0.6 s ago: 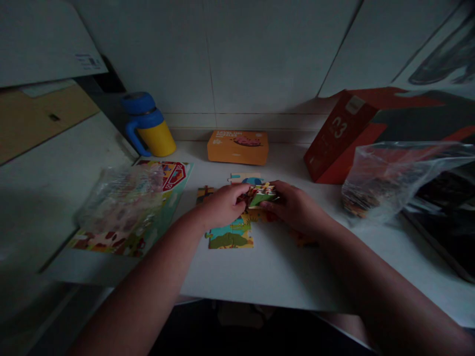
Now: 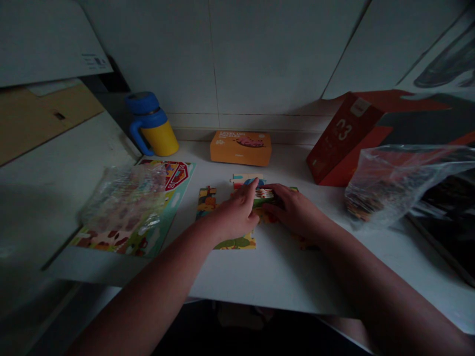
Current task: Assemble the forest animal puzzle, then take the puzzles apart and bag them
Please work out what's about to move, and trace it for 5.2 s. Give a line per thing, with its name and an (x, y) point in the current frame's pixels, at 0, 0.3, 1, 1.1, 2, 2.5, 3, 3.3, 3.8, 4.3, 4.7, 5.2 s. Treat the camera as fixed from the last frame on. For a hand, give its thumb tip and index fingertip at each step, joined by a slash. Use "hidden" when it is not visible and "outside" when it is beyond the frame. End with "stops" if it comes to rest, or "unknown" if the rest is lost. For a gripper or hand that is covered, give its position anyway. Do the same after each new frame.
stack of puzzle pieces: (263, 196) (263, 197) (263, 197) (262, 197) (261, 198) (260, 199) (260, 198) (260, 198) (268, 183) (272, 179) (278, 174) (269, 189)
white and turquoise puzzle piece: (239, 180) (239, 180) (239, 180) (239, 180) (239, 180) (239, 180) (236, 181) (237, 177) (239, 170) (254, 176) hidden hidden
left hand: (254, 214)/(259, 180) (240, 201)/(239, 175) (208, 208)/(206, 192) (209, 205)/(209, 195) (245, 205)/(261, 192) (241, 192)/(234, 177) (242, 194)/(235, 175) (243, 187)/(236, 173) (243, 172)/(238, 164) (257, 184)/(251, 172) (248, 188)/(258, 170) (250, 191)/(250, 178)
right hand: (266, 204)/(261, 191) (266, 205)/(265, 200) (266, 204)/(266, 199) (266, 204)/(266, 199) (266, 205)/(264, 192) (264, 207)/(266, 197) (264, 206)/(265, 197) (263, 207)/(265, 196) (271, 191)/(273, 186) (273, 186)/(273, 183) (278, 182)/(279, 179) (274, 200)/(274, 191)

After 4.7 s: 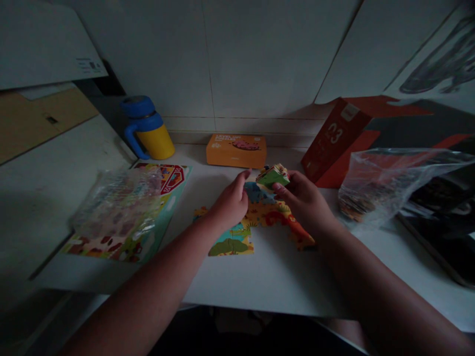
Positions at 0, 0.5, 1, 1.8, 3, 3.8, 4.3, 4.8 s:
stack of puzzle pieces: (272, 177) (264, 192) (261, 199) (260, 199) (275, 180) (273, 189) (289, 177) (287, 182)
left hand: (244, 191)/(254, 173) (246, 194)/(246, 181) (246, 194)/(248, 179) (255, 188)/(248, 180) (257, 192)/(267, 176) (264, 198)/(272, 180) (251, 235)/(254, 198) (256, 207)/(252, 192)
right hand: (273, 185)/(274, 182) (269, 203)/(269, 193) (264, 209)/(265, 200) (263, 208)/(263, 199) (272, 189)/(274, 181) (271, 198)/(271, 188) (286, 181)/(289, 180) (282, 184)/(284, 185)

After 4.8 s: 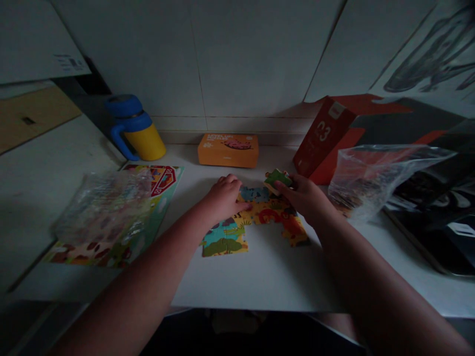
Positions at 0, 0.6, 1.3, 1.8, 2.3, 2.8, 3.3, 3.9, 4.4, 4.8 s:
stack of puzzle pieces: (278, 181) (276, 181) (257, 194) (253, 200) (253, 201) (257, 202) (256, 200) (261, 192) (272, 191) (274, 192)
light blue puzzle piece: (249, 194) (248, 191) (238, 188) (232, 185) (241, 190) hidden hidden hidden hidden hidden
left hand: (249, 207)/(245, 191) (247, 201)/(245, 187) (232, 197)/(251, 187) (234, 189)/(234, 178) (245, 187)/(246, 183) (240, 197)/(252, 191) (240, 190)/(255, 180) (245, 185)/(254, 176) (262, 199)/(268, 183) (266, 207)/(271, 181)
right hand: (274, 183)/(276, 183) (272, 183)/(275, 183) (255, 203)/(256, 189) (252, 210)/(253, 197) (255, 213)/(255, 197) (259, 213)/(258, 198) (257, 211)/(258, 196) (261, 203)/(265, 189) (272, 203)/(276, 190) (272, 202)/(274, 193)

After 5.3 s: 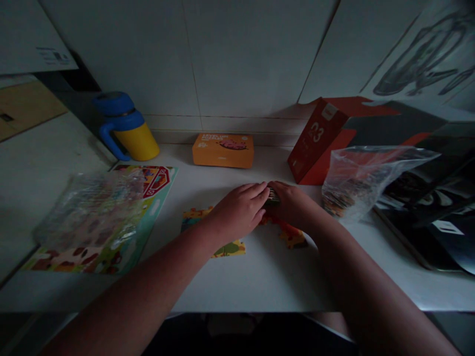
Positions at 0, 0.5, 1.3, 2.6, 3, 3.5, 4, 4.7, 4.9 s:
stack of puzzle pieces: (272, 197) (286, 179) (277, 184) (276, 185) (276, 186) (275, 186) (274, 186) (274, 186) (271, 183)
gray elephant puzzle piece: hidden hidden (215, 195) (218, 192) (219, 197) (220, 198) (222, 194) (217, 179) (224, 174)
green treetop puzzle piece: (219, 252) (219, 252) (210, 214) (211, 219) stops
green and yellow puzzle piece: (235, 248) (235, 248) (230, 218) (232, 224) stops
orange and red puzzle section: (273, 219) (273, 219) (271, 206) (272, 210) stops
left hand: (265, 208)/(272, 191) (229, 255)/(238, 210) (212, 197)/(197, 192) (220, 196)/(215, 184) (222, 202)/(216, 191) (220, 204)/(213, 193) (224, 202)/(216, 187) (214, 179)/(213, 170) (221, 178)/(220, 166)
right hand: (267, 206)/(263, 195) (273, 182)/(281, 185) (266, 189)/(278, 192) (266, 191)/(276, 191) (265, 191)/(277, 191) (265, 191)/(276, 190) (264, 192)/(275, 189) (263, 192)/(274, 190) (259, 189)/(263, 188)

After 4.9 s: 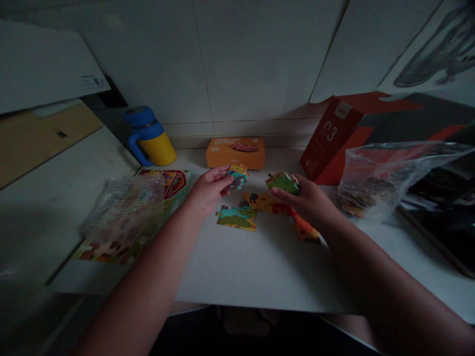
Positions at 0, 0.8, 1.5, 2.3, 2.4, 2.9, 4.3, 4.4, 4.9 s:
stack of puzzle pieces: (284, 183) (278, 185) (281, 184) (274, 193) (272, 195) (270, 195) (280, 187) stops
gray elephant puzzle piece: (237, 176) (262, 186) (255, 178) (258, 192) hidden hidden hidden hidden hidden
left hand: (234, 179)/(232, 168) (263, 183)/(258, 185) (255, 187)/(248, 183) (254, 194)/(260, 183) (257, 197)/(263, 185) (257, 202)/(262, 184) (234, 217)/(232, 198) (229, 227)/(228, 205) (231, 228)/(228, 212)
right hand: (271, 189)/(275, 188) (273, 182)/(268, 183) (274, 180)/(269, 180) (268, 203)/(270, 190) (267, 204)/(268, 191) (265, 205)/(267, 189) (266, 191)/(280, 194) (266, 192)/(280, 195) (264, 195)/(279, 195)

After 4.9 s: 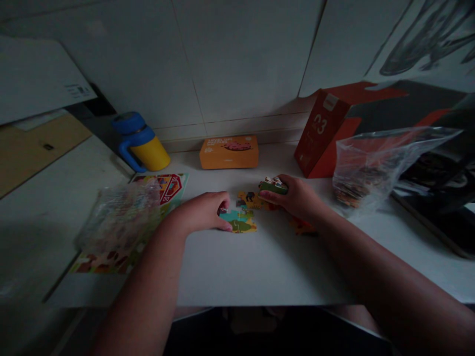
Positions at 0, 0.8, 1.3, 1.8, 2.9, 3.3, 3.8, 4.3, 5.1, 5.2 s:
stack of puzzle pieces: (273, 185) (262, 204) (258, 208) (255, 208) (262, 205) (272, 187) (270, 189) (269, 189) (271, 185) (267, 190)
green treetop puzzle piece: (228, 219) (238, 197) (233, 198) hidden hidden hidden hidden hidden hidden hidden
green and yellow puzzle piece: (246, 223) (246, 223) (246, 223) (246, 223) (246, 223) (246, 223) (246, 223) (246, 223) (240, 210) (233, 201)
left hand: (229, 228)/(226, 212) (240, 198)/(245, 188) (229, 205)/(243, 191) (238, 204)/(255, 194) (264, 194)/(261, 198) (252, 179)/(258, 186) unknown
right hand: (260, 193)/(275, 192) (257, 223)/(255, 202) (255, 229)/(254, 202) (253, 229)/(259, 196) (259, 210)/(260, 199) (265, 199)/(271, 188) (261, 198)/(268, 183) (261, 199)/(268, 190) (260, 198)/(268, 189) (260, 209)/(263, 191)

